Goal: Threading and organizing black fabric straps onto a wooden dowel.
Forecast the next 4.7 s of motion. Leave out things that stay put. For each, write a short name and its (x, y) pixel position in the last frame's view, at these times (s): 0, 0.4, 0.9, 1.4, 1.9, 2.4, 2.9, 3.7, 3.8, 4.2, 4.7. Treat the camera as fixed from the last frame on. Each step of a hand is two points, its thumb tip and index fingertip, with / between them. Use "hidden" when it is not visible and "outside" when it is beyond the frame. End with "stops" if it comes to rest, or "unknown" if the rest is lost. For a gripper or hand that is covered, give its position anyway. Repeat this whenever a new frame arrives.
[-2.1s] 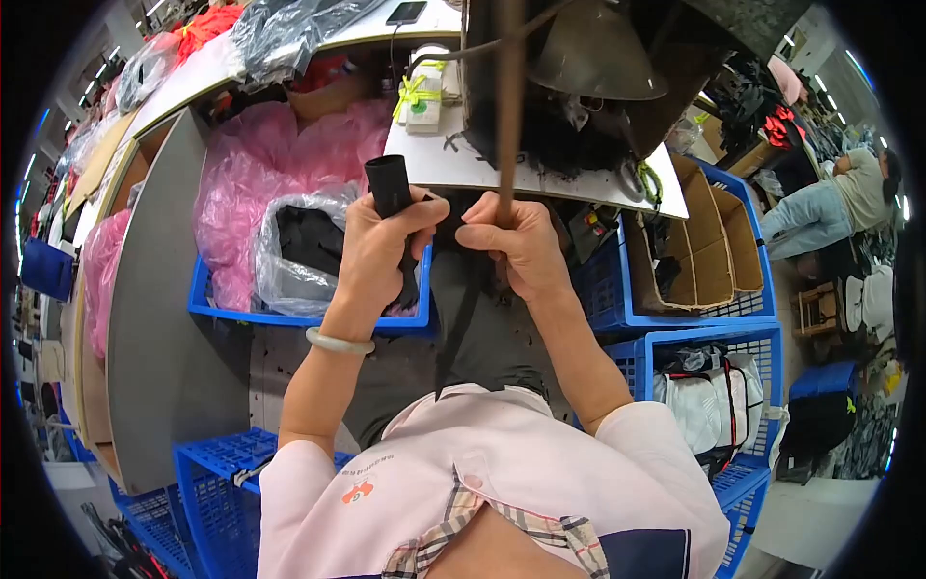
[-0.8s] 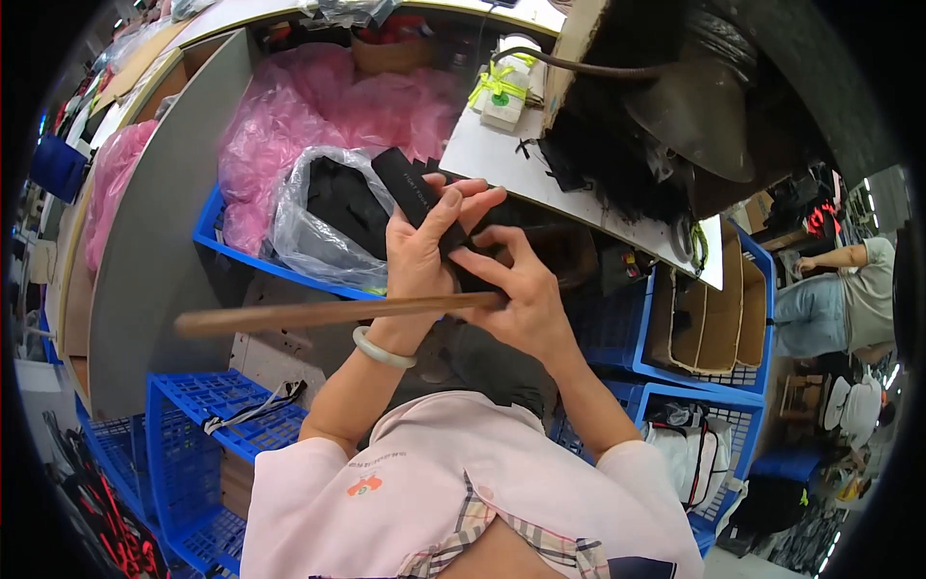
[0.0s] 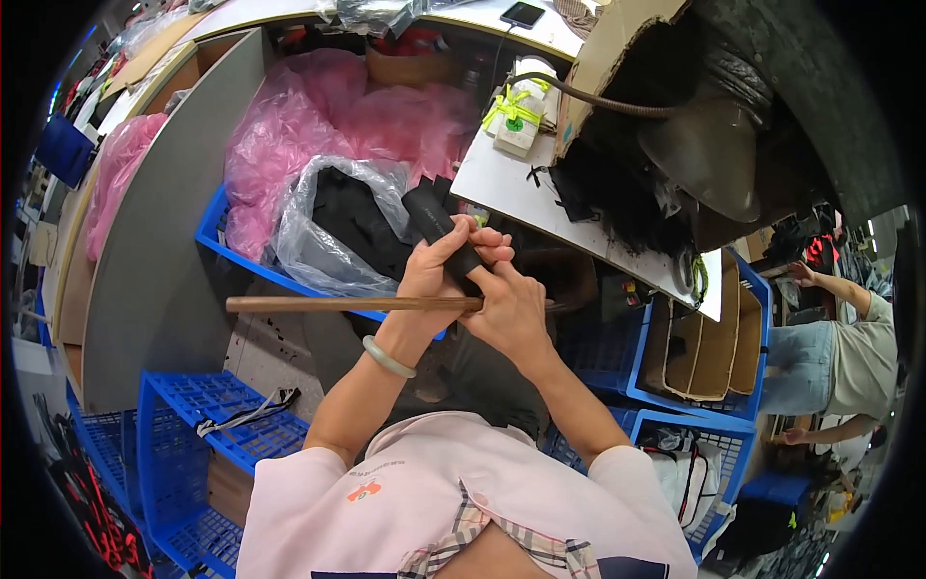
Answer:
wooden dowel: (369, 304) (391, 354) (389, 349) (707, 243) (534, 171) (510, 163) (488, 185) (406, 200) (413, 215) (424, 222) (412, 231)
black fabric strap: (449, 243) (472, 284) (475, 246) (521, 268) (474, 287) (473, 286) (481, 299) (420, 252) (423, 251) (424, 251) (414, 238)
left hand: (467, 224)/(474, 226) (478, 231)/(488, 235) (503, 227)/(515, 224) (530, 293)/(526, 274) (502, 290)/(517, 297) (491, 303)/(505, 330) (486, 319)/(501, 331) (400, 226)/(392, 230) (396, 228)/(389, 234) (385, 224)/(381, 231) (381, 237)/(380, 239)
right hand: (469, 303)/(469, 270) (475, 329)/(476, 306) (469, 315)/(479, 292) (536, 283)/(539, 247) (488, 210)/(502, 224) (475, 190)/(479, 206) (481, 267)/(491, 274) (407, 237)/(406, 234) (408, 240)/(412, 239) (423, 241)/(428, 239) (402, 257)/(402, 255)

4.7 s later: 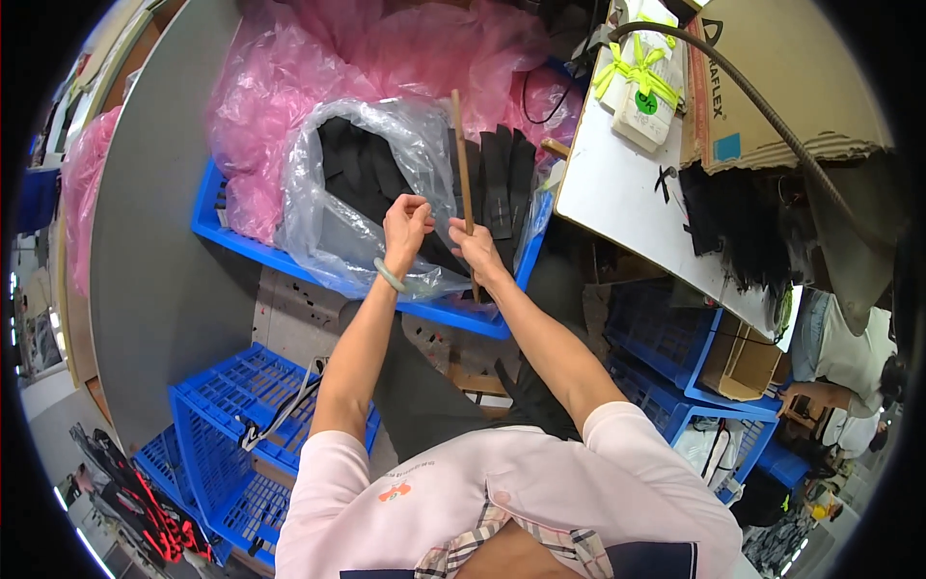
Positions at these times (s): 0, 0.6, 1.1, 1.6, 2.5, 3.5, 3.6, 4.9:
wooden dowel: (466, 194) (522, 267) hidden hidden (776, 354) (616, 355) (606, 353) (567, 347)
black fabric strap: hidden hidden hidden (776, 270) (779, 298) (616, 335) (601, 333) (562, 334)
pile of black fabric scraps: (735, 229) (735, 229) (735, 229) (735, 229) (735, 229) (739, 228) (722, 207) (739, 224)
left hand: (428, 207)/(426, 207) (404, 213)/(406, 213) (574, 259)/(574, 254) (649, 339)/(649, 334) (704, 356)/(700, 341) (629, 320)/(629, 323) (614, 321)/(613, 322) (571, 316)/(567, 318)
right hand: (455, 230)/(454, 223) (536, 335)/(528, 335) (717, 357)/(727, 342) (767, 264)/(764, 280) (759, 326)/(762, 324) (754, 272)/(789, 267) (739, 250)/(770, 234) (705, 241)/(728, 217)

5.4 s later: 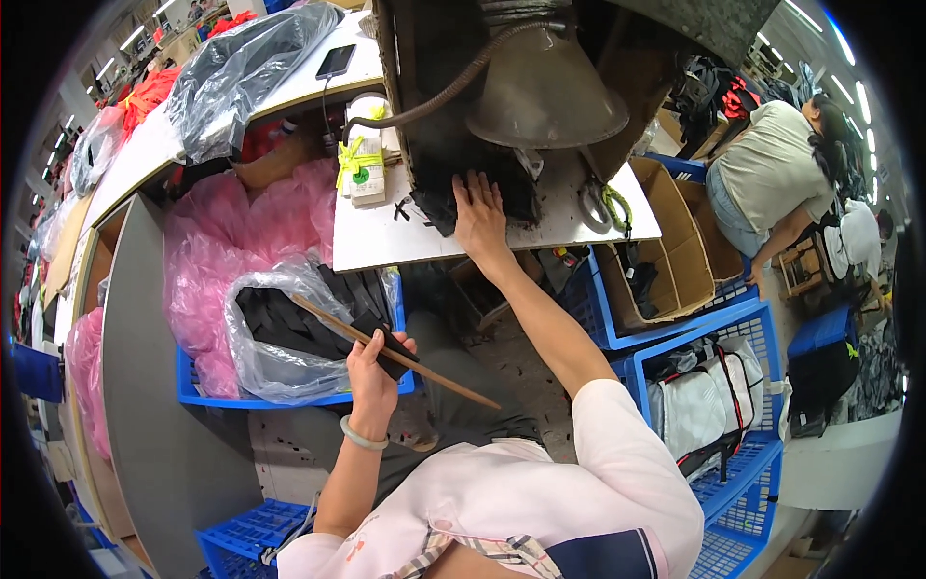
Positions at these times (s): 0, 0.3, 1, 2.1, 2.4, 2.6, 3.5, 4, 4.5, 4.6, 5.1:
wooden dowel: (395, 355) (396, 354) (428, 310) (371, 325) (358, 350) (365, 355) (468, 285) (374, 338) (347, 331) (343, 331) (326, 346)
black fabric strap: (383, 347) (384, 346) (423, 327) (431, 318) (412, 362) (414, 368) (460, 378) (426, 396) (402, 374) (400, 371) (388, 371)
left hand: (379, 332)/(383, 334) (382, 330)/(385, 332) (408, 307)/(417, 292) (416, 326)/(427, 329) (407, 330)/(416, 331) (413, 336)/(425, 340) (458, 358)/(467, 361) (424, 376)/(430, 373) (418, 386)/(393, 361) (413, 387)/(393, 360) (385, 373)/(380, 364)
right hand: (463, 208)/(459, 181) (448, 221)/(450, 189) (453, 331)/(454, 326) (435, 371)/(435, 356) (423, 379)/(417, 362) (426, 385)/(421, 366) (486, 370)/(480, 360) (447, 376)/(441, 368) (416, 372)/(415, 366) (411, 371)/(409, 363) (402, 368)/(400, 358)

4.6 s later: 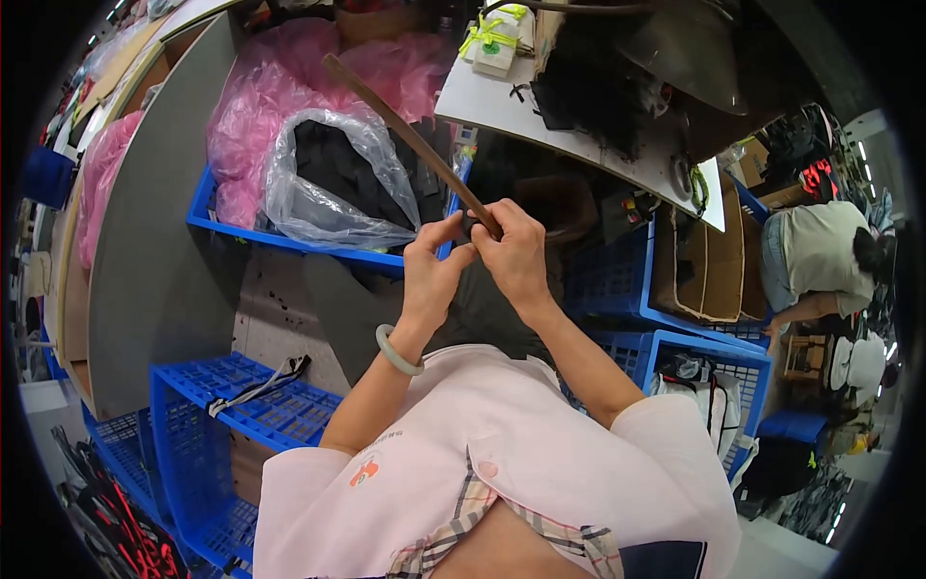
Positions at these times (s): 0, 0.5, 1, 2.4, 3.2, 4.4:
wooden dowel: (431, 162) (403, 173) (477, 193) (464, 189) (455, 200) (432, 186)
black fabric strap: (469, 226) (456, 222) (443, 230) (442, 207) (445, 236) (433, 226)
left hand: (474, 248)/(463, 215) (451, 223)/(450, 213) (434, 227)/(437, 225) (433, 211)/(435, 205) (438, 235)/(440, 237) (435, 244)/(434, 240)
right hand: (483, 228)/(485, 219) (472, 224)/(474, 214) (448, 228)/(449, 227) (459, 203)/(469, 181) (462, 235)/(469, 204) (458, 239)/(459, 206)

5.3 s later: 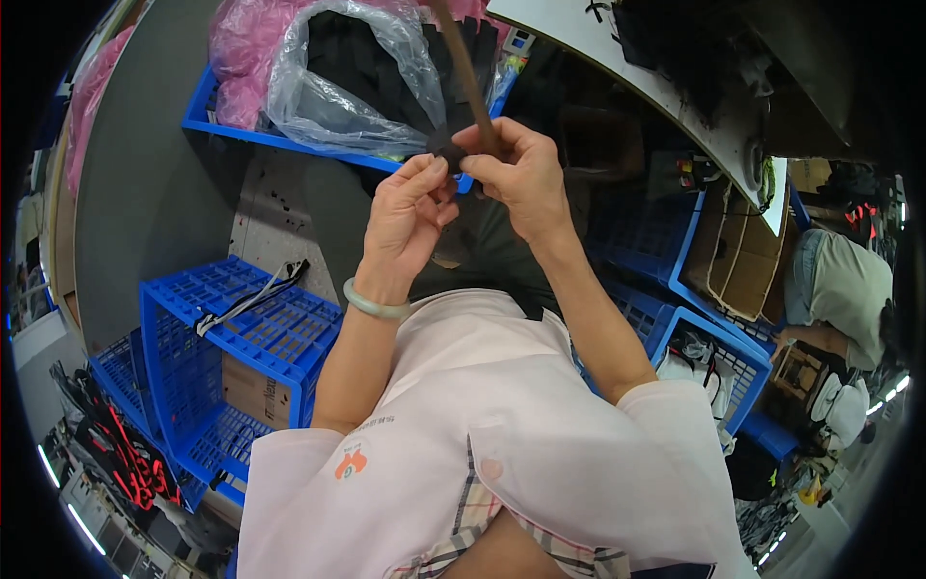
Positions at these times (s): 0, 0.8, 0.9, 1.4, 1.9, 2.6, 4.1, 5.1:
wooden dowel: (475, 98) (507, 116) (546, 110) (636, 130) (616, 163) (535, 87) (512, 109) (530, 134)
black fabric strap: (446, 149) (457, 151) (482, 131) (553, 157) (547, 184) (509, 157) (452, 134) (463, 159)
narrow black strip: (525, 300) (525, 300) (525, 300) (496, 258) (468, 252) (530, 294) stops
left hand: (440, 162)/(440, 161) (449, 165)/(457, 174) (486, 224)/(493, 210) (452, 238)/(458, 236) (415, 203)/(431, 193) (519, 189)/(513, 185) (435, 126)/(439, 133) (449, 153)/(465, 147)
right hand: (467, 165)/(464, 143) (485, 153)/(484, 148) (514, 140)/(513, 135) (590, 168)/(595, 160) (584, 200)/(586, 192) (539, 187)/(541, 168) (469, 133)/(459, 104) (486, 169)/(485, 154)

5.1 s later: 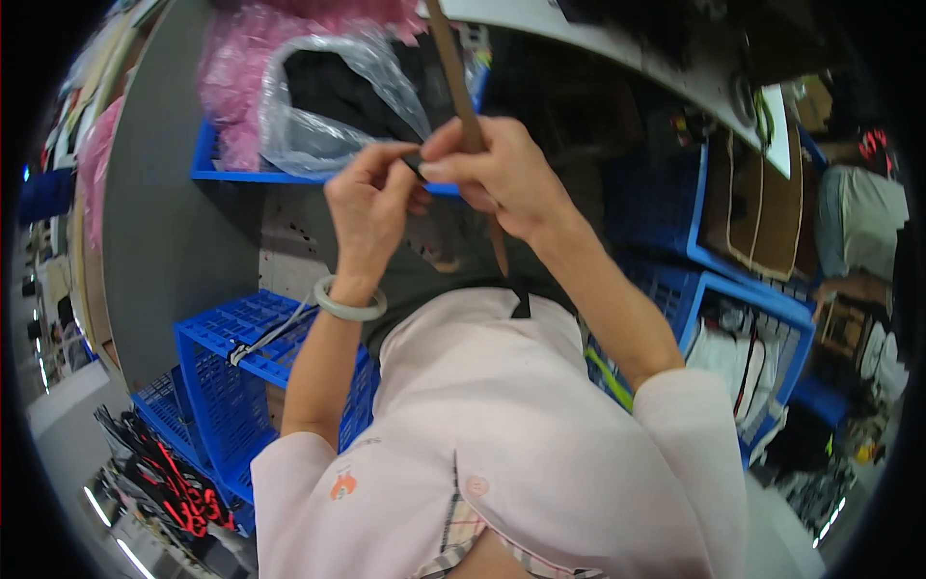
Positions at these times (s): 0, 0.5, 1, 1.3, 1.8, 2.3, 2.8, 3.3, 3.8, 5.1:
wooden dowel: (469, 123) (496, 33) outside outside (440, 49) (401, 58) (364, 133) (383, 107) (412, 42) (401, 47)
black fabric strap: (415, 164) (427, 124) (428, 111) (428, 115) (403, 124) (368, 130) (391, 121) (357, 124) (343, 116) (321, 125)
left hand: (405, 160)/(420, 151) (403, 155)/(412, 145) (399, 150)/(414, 121) (394, 147)/(411, 115) (355, 131)/(376, 99) (333, 92)/(378, 89) (376, 98)/(406, 84) (330, 82)/(340, 123) (292, 86)/(326, 100) (270, 98)/(304, 112)
right hand: (432, 167)/(430, 154) (456, 117)/(463, 99) (465, 95)/(476, 86) (459, 92)/(470, 86) (419, 119)/(426, 143) (376, 148)/(391, 184) (393, 140)/(408, 151) (365, 126)/(357, 198) (364, 96)/(362, 129) (343, 106)/(344, 122)

